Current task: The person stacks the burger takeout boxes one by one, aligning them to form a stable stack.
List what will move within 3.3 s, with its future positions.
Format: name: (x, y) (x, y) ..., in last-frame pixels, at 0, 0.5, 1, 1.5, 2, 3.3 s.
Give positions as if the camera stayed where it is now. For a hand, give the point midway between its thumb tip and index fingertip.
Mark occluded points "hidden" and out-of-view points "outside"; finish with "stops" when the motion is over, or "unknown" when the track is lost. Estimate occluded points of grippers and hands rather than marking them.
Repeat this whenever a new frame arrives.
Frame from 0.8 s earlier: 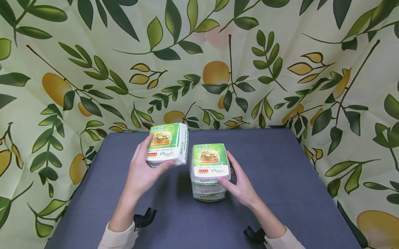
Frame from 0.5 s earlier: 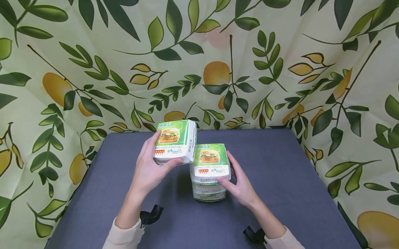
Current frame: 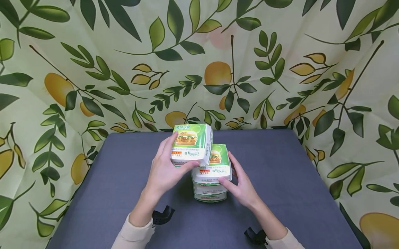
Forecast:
green and white burger box: (191, 144) (201, 148) (206, 149) (209, 148) (210, 150) (213, 149)
left hand: (188, 148) (198, 150) (203, 150) (204, 149) (200, 151) (203, 152)
right hand: (227, 166) (227, 166) (227, 166) (231, 165) (235, 155) (234, 154)

